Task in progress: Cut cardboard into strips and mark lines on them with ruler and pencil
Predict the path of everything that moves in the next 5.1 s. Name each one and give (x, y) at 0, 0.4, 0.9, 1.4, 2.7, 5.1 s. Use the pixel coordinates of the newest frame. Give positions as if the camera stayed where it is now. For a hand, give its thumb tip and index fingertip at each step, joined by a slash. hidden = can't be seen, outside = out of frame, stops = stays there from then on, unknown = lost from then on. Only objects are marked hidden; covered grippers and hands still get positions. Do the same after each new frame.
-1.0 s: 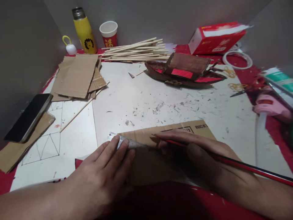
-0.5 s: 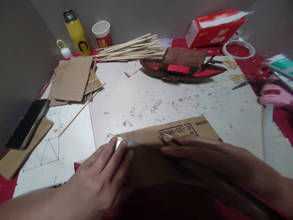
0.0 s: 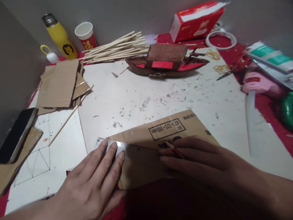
right hand: (180, 164)/(158, 159) (182, 164)/(161, 163) (183, 165)/(160, 162) (182, 166)/(159, 163) (184, 169)/(157, 164) unknown

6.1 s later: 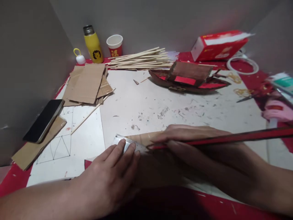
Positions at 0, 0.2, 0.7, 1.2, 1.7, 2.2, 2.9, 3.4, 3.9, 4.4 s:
red and black pencil: (220, 139) (180, 123) (168, 126) (169, 127) (173, 130) (170, 124) (174, 121) (187, 124) (199, 144) (206, 153)
left hand: (139, 182)/(139, 155) (141, 181)/(139, 153) (141, 181)/(139, 156) (141, 178)/(140, 154) (140, 179)/(140, 154) (141, 178)/(140, 154) (141, 176)/(141, 153) (138, 175)/(141, 154) (140, 177)/(141, 154) (140, 177)/(141, 156)
right hand: (159, 141)/(147, 144) (141, 133)/(139, 139) (135, 135)/(133, 140) (136, 136)/(134, 142) (136, 138)/(134, 143) (137, 134)/(137, 140) (140, 134)/(141, 140) (146, 138)/(149, 146) (154, 146)/(153, 152) (163, 151)/(156, 152)

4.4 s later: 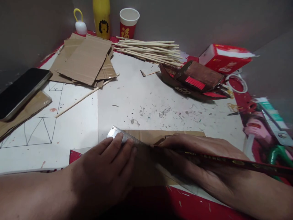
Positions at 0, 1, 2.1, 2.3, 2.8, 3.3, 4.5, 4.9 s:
red and black pencil: (220, 160) (261, 192) (290, 182) (274, 162) (228, 144) (180, 128) (174, 123) (175, 123)
clear plastic ruler: (144, 152) (150, 158) (150, 155) (151, 155) (149, 154) stops
left hand: (134, 176)/(137, 152) (131, 176)/(134, 152) (126, 176)/(133, 151) (129, 175)/(134, 152) (129, 175)/(134, 151) (131, 179)/(133, 150) (131, 176)/(133, 152) (131, 176)/(133, 151)
right hand: (167, 151)/(157, 151) (209, 166)/(195, 153) (190, 148)/(172, 140) (188, 140)/(173, 138) (164, 137)/(156, 138) (143, 131)/(137, 133) stops

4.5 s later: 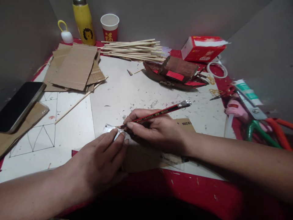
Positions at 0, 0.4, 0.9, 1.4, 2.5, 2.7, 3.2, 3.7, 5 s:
red and black pencil: (156, 115) (156, 115) (156, 115) (156, 114) (171, 115) (174, 118) (181, 128) (192, 135) (202, 144)
clear plastic ruler: (139, 145) (139, 145) (139, 145) (139, 146) (139, 145) (139, 145) (139, 144) (139, 144) (141, 153)
left hand: (127, 165)/(127, 145) (127, 165)/(127, 143) (127, 165)/(127, 143) (127, 165)/(127, 142) (127, 164)/(127, 144) (127, 164)/(127, 143) (129, 164)/(127, 143) (130, 164)/(127, 144) (128, 167)/(128, 151)
right hand: (129, 125)/(127, 131) (130, 125)/(127, 129) (130, 124)/(127, 128) (130, 123)/(129, 128) (139, 127)/(143, 137) (140, 129)/(143, 139) (144, 135)/(142, 141) (148, 138)/(148, 146) (172, 131)/(161, 120)

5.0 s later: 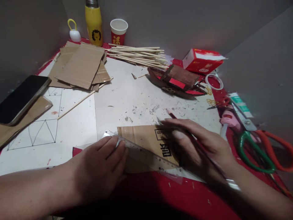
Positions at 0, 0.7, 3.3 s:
red and black pencil: (201, 149) (173, 140) (287, 150)
clear plastic ruler: (141, 155) (138, 151) (126, 124)
cardboard piece with black print: (150, 147) (150, 147) (152, 168)
left hand: (128, 167)/(129, 151) (119, 164)/(110, 149) unknown
right hand: (173, 135)/(163, 123) (162, 156)/(154, 123) (219, 113)/(199, 124)

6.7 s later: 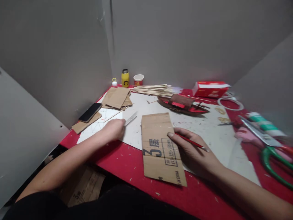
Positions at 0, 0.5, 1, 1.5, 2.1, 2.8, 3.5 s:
red and black pencil: (190, 141) (185, 140) (203, 132) (219, 125) (221, 129) (219, 128) (203, 137)
clear plastic ruler: (130, 120) (148, 117) (156, 124) (167, 108) (165, 110) (166, 119) (161, 109)
cardboard piece with black print: (160, 146) (155, 150) (155, 150) (154, 149) (155, 153) (154, 148) (154, 148)
left hand: (127, 131)/(125, 125) (131, 124)/(138, 119) (151, 128)/(158, 122) (161, 171)/(162, 140) (150, 167)/(153, 139) (148, 122)/(148, 120) (146, 114)/(145, 115)
right hand: (169, 133)/(163, 130) (170, 131)/(168, 128) (176, 126)/(174, 122) (190, 115)/(194, 111) (193, 116)/(195, 112) (197, 114)/(191, 115) (182, 126)/(179, 124)

